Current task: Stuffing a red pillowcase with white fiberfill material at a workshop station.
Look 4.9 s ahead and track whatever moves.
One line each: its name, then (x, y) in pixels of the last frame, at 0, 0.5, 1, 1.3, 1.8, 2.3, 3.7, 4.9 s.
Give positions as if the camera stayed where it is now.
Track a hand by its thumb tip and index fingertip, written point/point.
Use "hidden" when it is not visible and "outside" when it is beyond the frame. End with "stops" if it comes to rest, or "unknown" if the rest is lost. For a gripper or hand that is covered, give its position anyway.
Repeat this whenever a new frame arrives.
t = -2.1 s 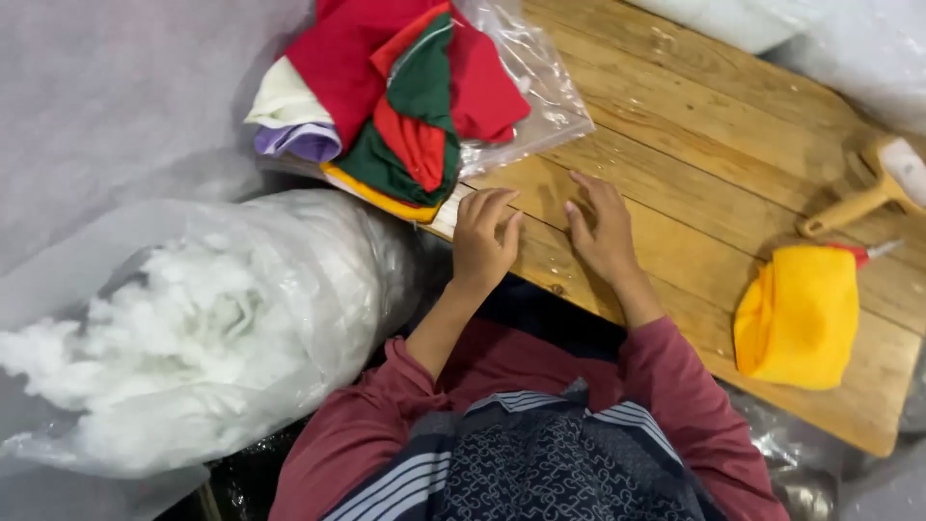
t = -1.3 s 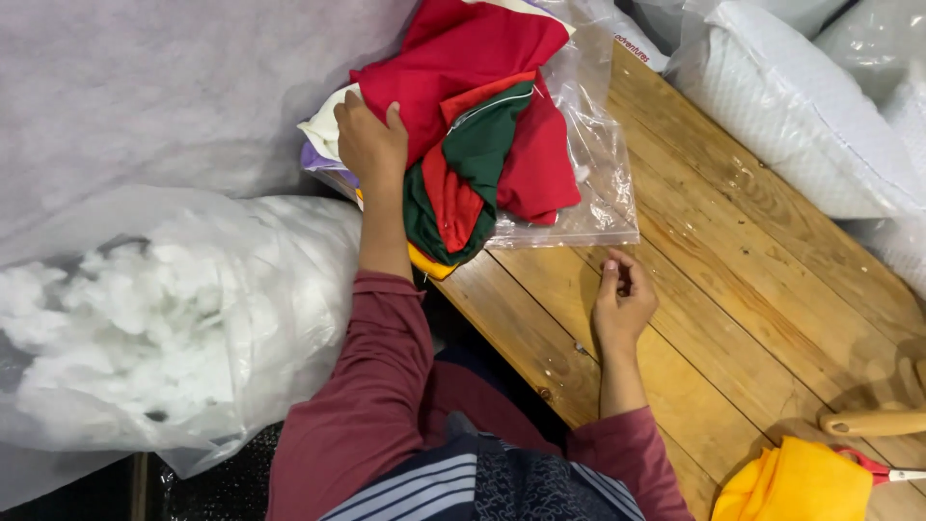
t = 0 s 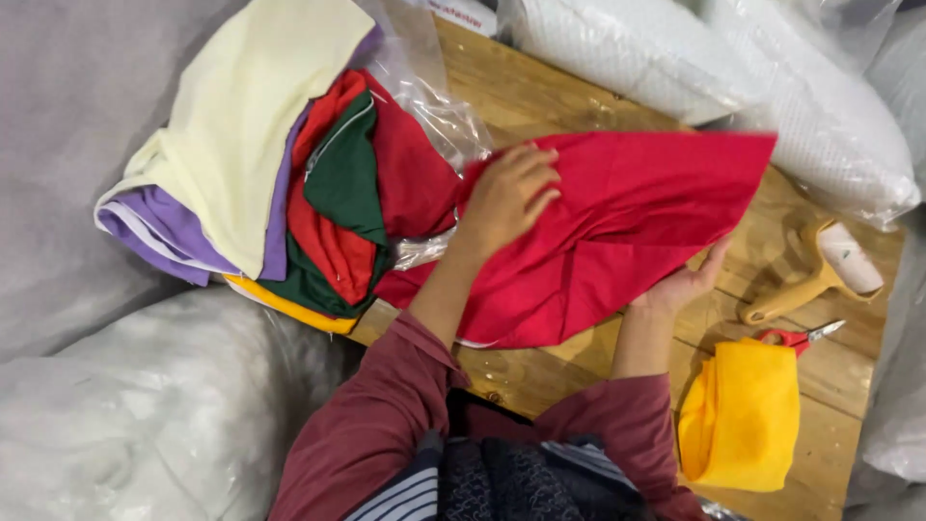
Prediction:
red pillowcase: (608, 224) (580, 192) (590, 195) (571, 192) (585, 172) (610, 172) (600, 160) (597, 213)
left hand: (563, 192)/(562, 176) (501, 157)/(509, 120) (566, 224)/(558, 205) (580, 314)/(579, 288) (571, 294)/(574, 286) (569, 258)/(579, 251) (499, 146)/(498, 122) (437, 142)/(476, 123)
right hand: (734, 236)/(706, 207) (638, 219)/(682, 200) (725, 258)/(727, 251) (766, 285)/(766, 284) (614, 274)/(609, 260) (599, 295)/(591, 281) (712, 257)/(714, 240) (750, 278)/(718, 227)

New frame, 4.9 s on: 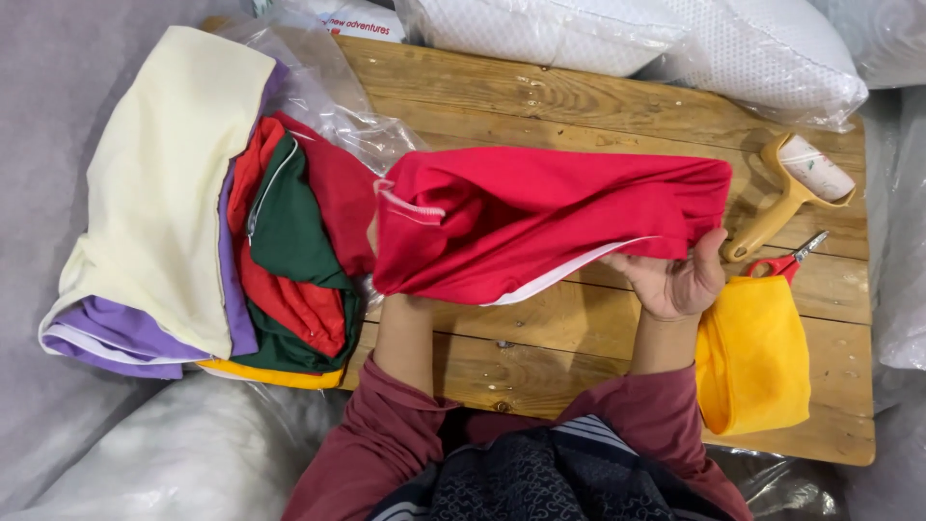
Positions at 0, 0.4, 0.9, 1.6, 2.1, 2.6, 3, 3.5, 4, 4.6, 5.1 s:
red pillowcase: (543, 217) (530, 208) (519, 203) (556, 218) (552, 225) (539, 226) (565, 319) (556, 371) (595, 380) (557, 346) (552, 315)
left hand: (370, 178)/(402, 149) (415, 170)/(455, 156) (411, 149)/(395, 162) (448, 179)/(462, 170) (438, 194)/(410, 119) (435, 285)/(440, 181) (441, 319)/(448, 275) (410, 306)/(439, 264) (482, 362)/(467, 292) (432, 316)/(419, 287) (509, 341)/(513, 298)
right hand: (720, 229)/(675, 185) (734, 250)/(675, 188) (642, 204)/(690, 176) (705, 204)/(686, 199) (682, 207)/(662, 176) (663, 219)/(670, 210) (677, 318)/(675, 291) (718, 374)/(687, 335) (739, 359)/(697, 364) (703, 330)/(714, 321) (592, 324)/(570, 309)

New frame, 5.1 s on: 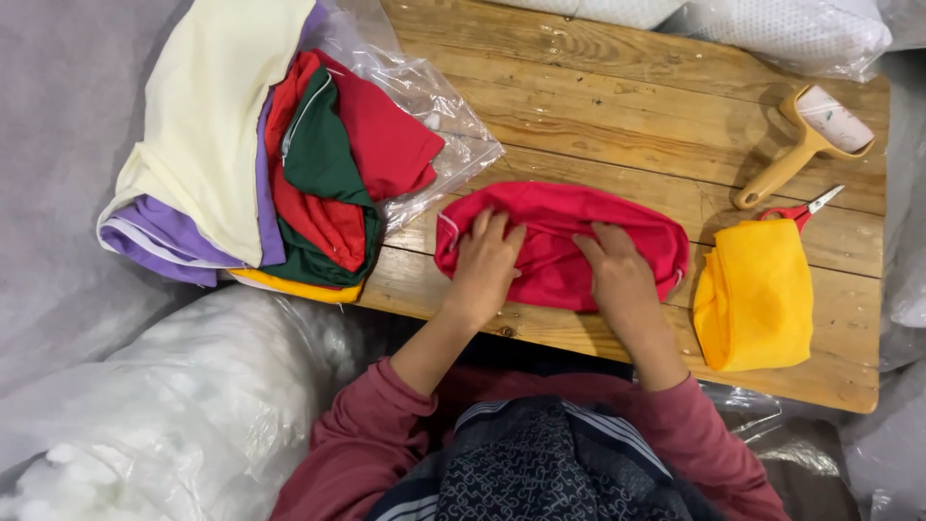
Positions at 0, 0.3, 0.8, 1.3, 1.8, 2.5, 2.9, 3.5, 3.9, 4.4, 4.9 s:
red pillowcase: (558, 246) (561, 248) (558, 265) (556, 261) (551, 262) (549, 260) (550, 256) (554, 280) (557, 269) (575, 248) (575, 248)
clear plastic bag of fiberfill: (174, 412) (174, 412) (174, 412) (174, 412) (174, 412) (174, 412) (174, 412) (174, 412) (174, 412) (157, 471) (191, 491)
left hand: (516, 272)/(522, 230) (501, 318)/(526, 211) (534, 283)/(540, 245) (505, 306)/(531, 213) (512, 318)/(536, 216) (516, 313)/(537, 212) (537, 308)/(539, 216) (490, 414)/(491, 391) outside outside/(291, 506) outside
right hand: (596, 254)/(576, 240) (588, 315)/(611, 225) (568, 300)/(571, 245) (588, 327)/(599, 236) (572, 336)/(583, 234) (571, 335)/(585, 228) (566, 330)/(592, 230) (545, 336)/(594, 234) (527, 311)/(529, 290) (362, 434)/(332, 396) outside/(144, 407)

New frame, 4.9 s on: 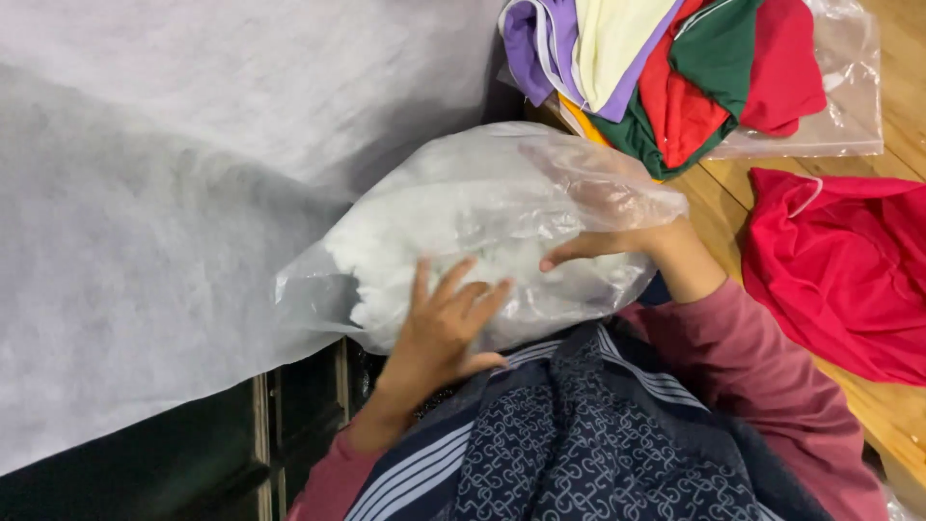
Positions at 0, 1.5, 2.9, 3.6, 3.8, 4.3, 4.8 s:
clear plastic bag of fiberfill: (485, 239) (532, 187) (499, 209) stops
handful of white fiberfill: hidden hidden (743, 277) (642, 298) (741, 316) outside (905, 293)
left hand: (496, 368)/(506, 287) (522, 322)/(460, 331) (548, 315)/(554, 214) (600, 257)/(596, 264) (558, 225)/(565, 215) (680, 366)/(656, 358) (871, 296)/(887, 278)
right hand: (516, 265)/(529, 153) (527, 201)/(500, 184) (708, 301)/(714, 262) (635, 348)/(650, 306) (699, 357)/(722, 320) outside (868, 332)/outside

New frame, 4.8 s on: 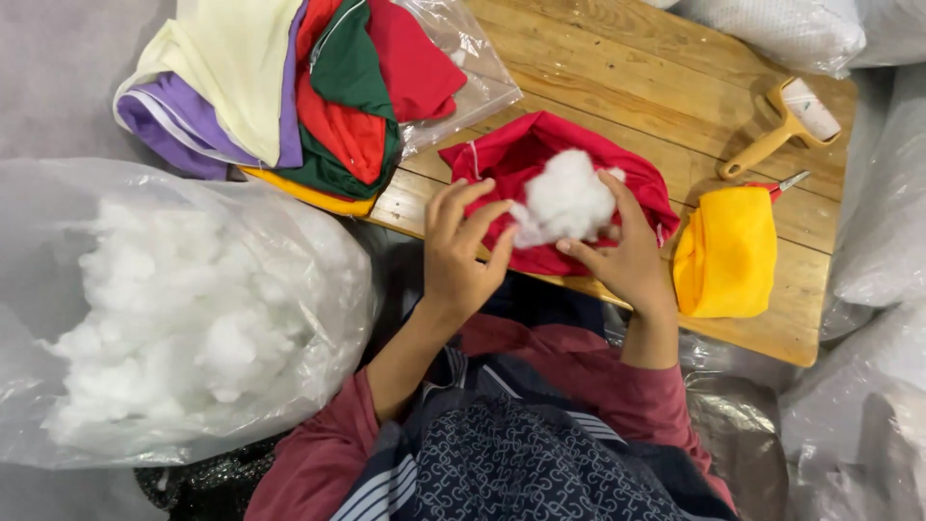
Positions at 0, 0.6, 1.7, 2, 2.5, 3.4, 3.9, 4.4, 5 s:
red pillowcase: (543, 181) (566, 189) (571, 189) (556, 191) (595, 187) (591, 174) (597, 169) (605, 162) (607, 144)
handful of white fiberfill: (567, 198) (558, 166) (582, 181) (570, 183) (589, 189) (592, 168) (591, 161) (626, 165) (614, 133)
left hand: (515, 221)/(510, 202) (524, 209)/(548, 155) (544, 184)/(556, 170) (582, 208)/(593, 201) (602, 215)/(622, 199) (521, 173)/(536, 163) (563, 183)/(573, 160) (555, 135)/(566, 137) (606, 162)/(620, 136)
right hand: (564, 241)/(609, 170) (544, 202)/(540, 174) (624, 208)/(625, 178) (680, 200)/(689, 188) (718, 194)/(747, 179) (650, 188)/(651, 170) (623, 179)/(626, 151) (561, 182)/(561, 169) (617, 154)/(607, 149)

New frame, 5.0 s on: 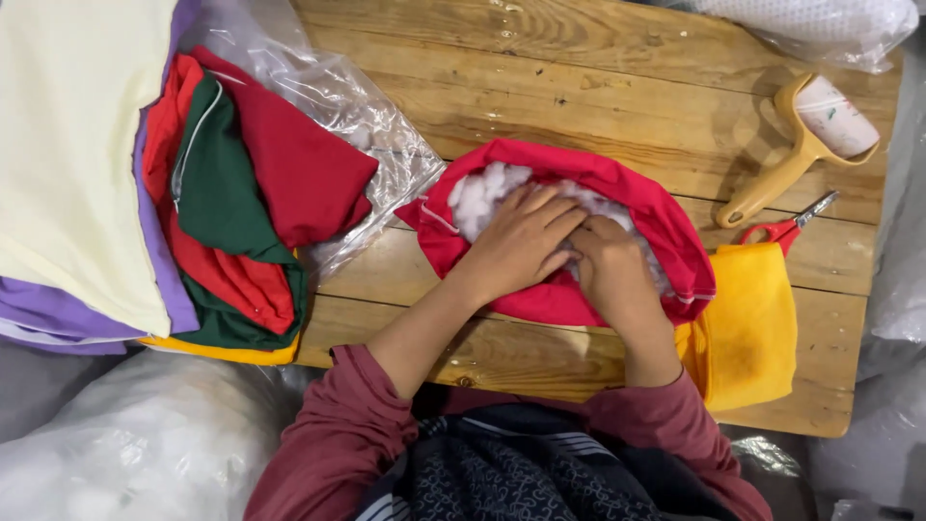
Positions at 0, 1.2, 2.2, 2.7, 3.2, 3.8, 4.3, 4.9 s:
red pillowcase: (564, 232) (549, 229) (552, 215) (566, 221) (573, 252) (556, 236) (550, 234) (546, 254)
handful of white fiberfill: (572, 214) (552, 226) (551, 207) (566, 214) (585, 247) (556, 236) (553, 223) (546, 246)
left hand: (567, 250)/(580, 218) (484, 237)/(480, 202) (482, 206)/(482, 194) (453, 199)/(418, 173) (448, 205)/(469, 155) (521, 257)/(529, 209) (534, 266)/(536, 254) (530, 260)/(539, 232)
right hand: (579, 242)/(566, 236) (553, 259)/(559, 256) (526, 256)/(517, 230) (532, 255)/(511, 241) (494, 272)/(488, 261) (587, 236)/(598, 209) (561, 258)/(556, 236) (564, 299)/(554, 284)

